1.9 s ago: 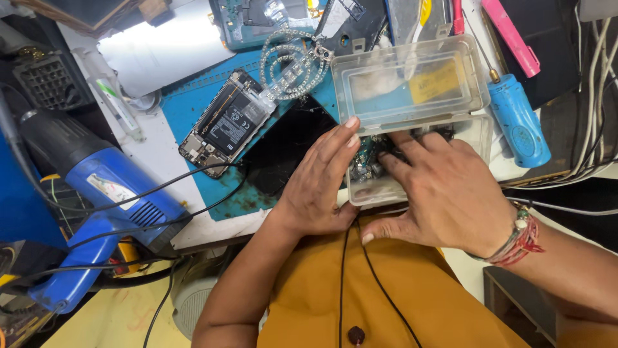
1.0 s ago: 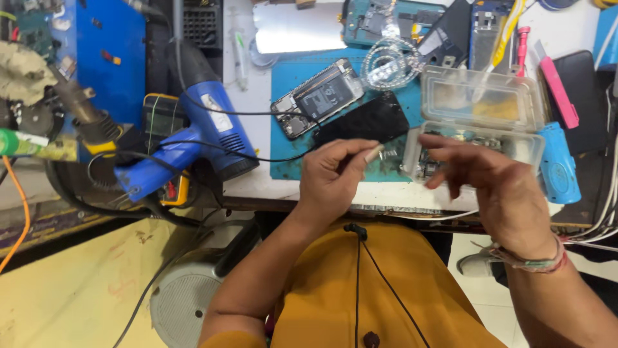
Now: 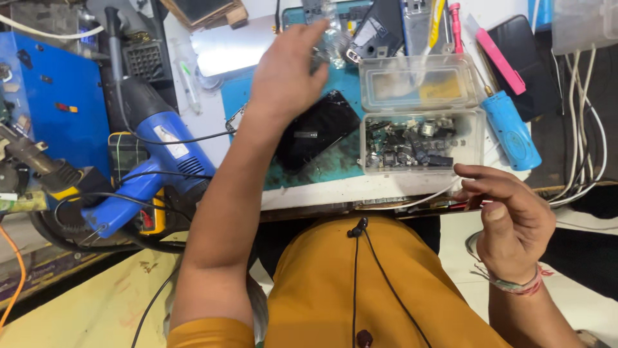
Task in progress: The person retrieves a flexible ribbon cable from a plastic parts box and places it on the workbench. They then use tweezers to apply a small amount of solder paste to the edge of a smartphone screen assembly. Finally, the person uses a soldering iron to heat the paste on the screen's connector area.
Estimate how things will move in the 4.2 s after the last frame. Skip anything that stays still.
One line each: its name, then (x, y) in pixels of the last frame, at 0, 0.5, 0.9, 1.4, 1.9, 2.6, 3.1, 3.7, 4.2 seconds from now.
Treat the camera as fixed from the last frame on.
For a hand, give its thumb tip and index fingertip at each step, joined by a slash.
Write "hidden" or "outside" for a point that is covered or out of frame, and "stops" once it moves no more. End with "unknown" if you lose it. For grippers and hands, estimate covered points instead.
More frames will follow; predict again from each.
clear plastic parts box with hinged lid: (421, 114) (421, 114) (421, 114) (421, 114) (444, 113) (492, 101) stops
coiled clear strip of connectors: (330, 46) (426, 153) (405, 141) (405, 141) (430, 129) (465, 89) stops
small silvery connector strip piece: (306, 134) (306, 134) (306, 134) (306, 134) (306, 134) (313, 138) (337, 152) (337, 157) hidden
left hand: (327, 67)/(324, 17) (420, 140)/(427, 82) (348, 42)/(323, 22) (365, 54)/(371, 33) (318, 161)/(312, 145) (306, 152)/(308, 139) (316, 163)/(323, 145) (329, 158)/(333, 139) (327, 166)/(339, 158)
right hand: (490, 204)/(469, 187) (493, 201)/(484, 190) (440, 196)/(454, 186) (450, 188)/(461, 183) (439, 165)/(454, 162) (360, 172)/(365, 155) (344, 148)/(339, 145) (348, 152)/(347, 148) (327, 152)/(317, 139)

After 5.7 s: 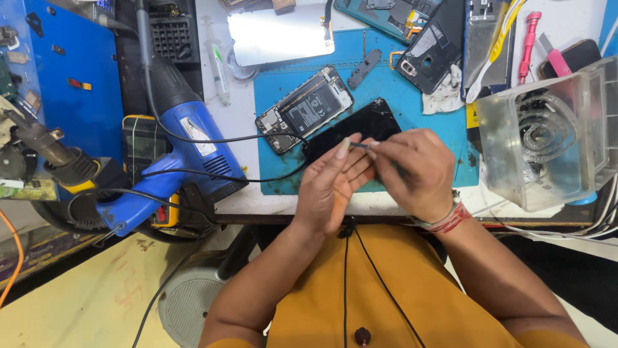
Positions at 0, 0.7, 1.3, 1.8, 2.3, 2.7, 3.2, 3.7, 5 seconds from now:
clear plastic parts box with hinged lid: (548, 135) (548, 135) (538, 123) (552, 112) (557, 130) (557, 130) (575, 130) (545, 145) (541, 128)
left hand: (341, 151)/(359, 138) (336, 186)/(356, 175) (351, 26)/outside unknown
right hand: (377, 153)/(377, 144) (396, 135)/(395, 134) (538, 151)/(542, 141) (535, 165)/(550, 161) (583, 186)/(604, 189) outside outside (521, 204)/(581, 167) (401, 183)/(429, 159)

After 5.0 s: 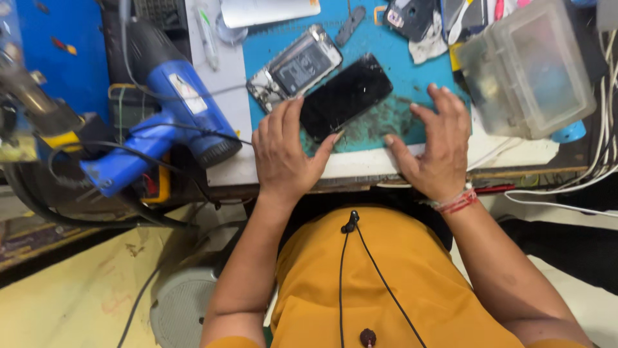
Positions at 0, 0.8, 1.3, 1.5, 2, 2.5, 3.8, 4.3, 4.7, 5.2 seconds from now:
black smartphone screen assembly: (345, 97) (341, 102) (330, 87) (334, 80) (332, 75) (331, 85) (333, 121) (334, 129) stops
left hand: (334, 137)/(296, 97) (329, 138)/(303, 101) (318, 136)/(300, 95) (316, 123)/(299, 92) (303, 105)/(298, 98) (300, 106)/(296, 101) (331, 137)/(327, 112) (340, 143)/(325, 118) (328, 146)/(311, 122) (321, 165)/(271, 124)
right hand: (388, 137)/(412, 107) (355, 131)/(367, 90) (387, 128)/(400, 102) (385, 131)/(400, 100) (385, 138)/(402, 110) (389, 132)/(403, 106) (399, 128)/(416, 104) (416, 125)/(434, 106) (366, 148)/(376, 111) (363, 140)/(365, 123)

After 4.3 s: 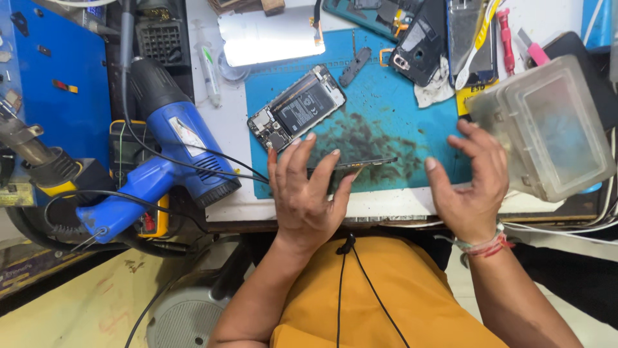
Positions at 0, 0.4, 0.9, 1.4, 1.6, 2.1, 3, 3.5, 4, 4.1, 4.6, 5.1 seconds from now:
clear plastic parts box with hinged lid: (541, 129) (541, 129) (541, 129) (541, 129) (541, 129) (541, 129) (514, 56) (524, 53) stops
black smartphone screen assembly: (346, 166) (345, 168) (345, 171) (357, 168) (353, 165) (351, 163) (354, 163) (355, 166) (353, 163) (352, 164) (358, 162) (352, 163)
small round blue paste tin: hidden hidden hidden hidden hidden hidden outside (548, 5) (538, 52) (457, 132) (405, 111) (362, 93)
left hand: (351, 178)/(336, 155) (339, 180)/(322, 157) (331, 200)/(281, 162) (360, 176)/(351, 157) (360, 175)/(353, 157) (359, 176)/(352, 158) (358, 176)/(353, 158) (358, 177)/(352, 159) (355, 174)/(348, 157) stops
right hand: (432, 161)/(452, 143) (378, 186)/(390, 150) (375, 177)/(378, 161) (380, 175)/(385, 152) (385, 180)/(403, 151) (489, 186)/(527, 167) (524, 104)/(554, 20) (521, 6)/outside (494, 125)/(536, 52) (436, 172)/(464, 103) (286, 78)/(277, 67) (347, 112)/(366, 68)

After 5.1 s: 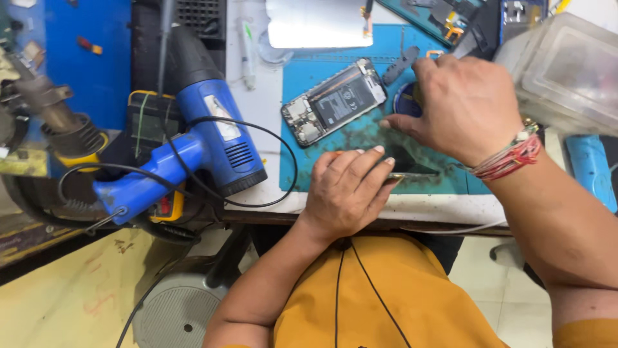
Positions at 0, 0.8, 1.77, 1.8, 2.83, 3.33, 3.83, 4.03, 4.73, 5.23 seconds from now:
black smartphone screen assembly: (391, 172) (388, 171) (374, 177) (373, 176) (370, 171) (370, 172) (368, 175) (368, 173) (369, 173) (372, 170)
small round blue paste tin: (410, 102) (474, 145) stops
dark phone back cover: (479, 52) (479, 52) (479, 52) (479, 52) (479, 52) (479, 52) (479, 52) (500, 56) (486, 64) (486, 64)
blue phone frame with metal plate: (551, 52) (551, 52) (551, 52) (551, 52) (551, 52) (551, 52) (550, 45) (565, 45) (550, 68) (529, 84)
crumpled white cloth: (482, 105) (482, 105) (482, 105) (482, 105) (482, 105) (482, 105) (499, 96) (519, 101) (508, 127) (491, 131)
yellow and white toothbrush: (607, 57) (607, 57) (607, 57) (607, 57) (607, 57) (607, 57) (613, 41) (606, 43) outside outside
left hand: (391, 183)/(389, 162) (388, 181)/(384, 163) (370, 193)/(379, 186) (369, 194)/(377, 186) (369, 196)/(375, 184) (368, 197)/(373, 185) (369, 198)/(373, 186) (370, 197)/(374, 185) (366, 197)/(372, 185) (367, 191)/(373, 180)
right hand: (389, 119)/(417, 76) (449, 173)/(496, 141) (471, 167)/(512, 146) (473, 167)/(512, 147) outside unknown

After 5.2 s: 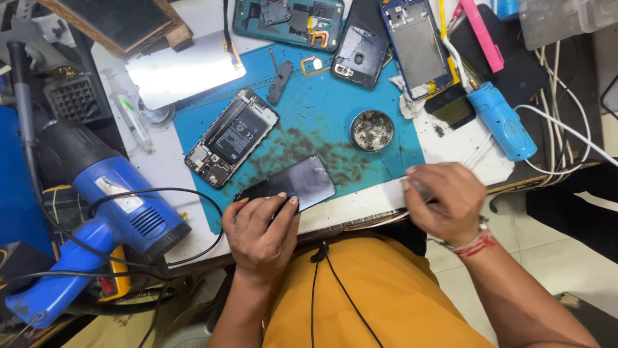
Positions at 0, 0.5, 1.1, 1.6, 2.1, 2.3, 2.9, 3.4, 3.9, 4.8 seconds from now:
small round blue paste tin: (372, 130) (372, 130) (372, 130) (372, 130) (372, 130) (372, 130) (372, 125) (375, 123) (381, 121) (383, 124)
metal tweezers: hidden hidden hidden (553, 193) (449, 153) (469, 156) (444, 136) (430, 145) (419, 157) (432, 144)
light blue handheld rotary tool: (501, 121) (466, 122) (470, 126) stops
left hand: (296, 209)/(294, 198) (300, 205)/(295, 196) (298, 207)/(296, 197) (301, 208)/(298, 196) (322, 211)/(300, 190) (341, 193)/(319, 169) (379, 150)/(354, 113) (377, 149)/(360, 115) (377, 144)/(373, 117) (378, 148)/(376, 120)
right hand: (410, 176)/(415, 169) (462, 138)/(477, 115) (540, 123)/(553, 116) (551, 175)/(556, 173) (424, 153)/(436, 147) (424, 145)/(436, 136) (411, 134)/(421, 129) (399, 141)/(408, 136) (394, 146)/(394, 139) (405, 151)/(407, 145)

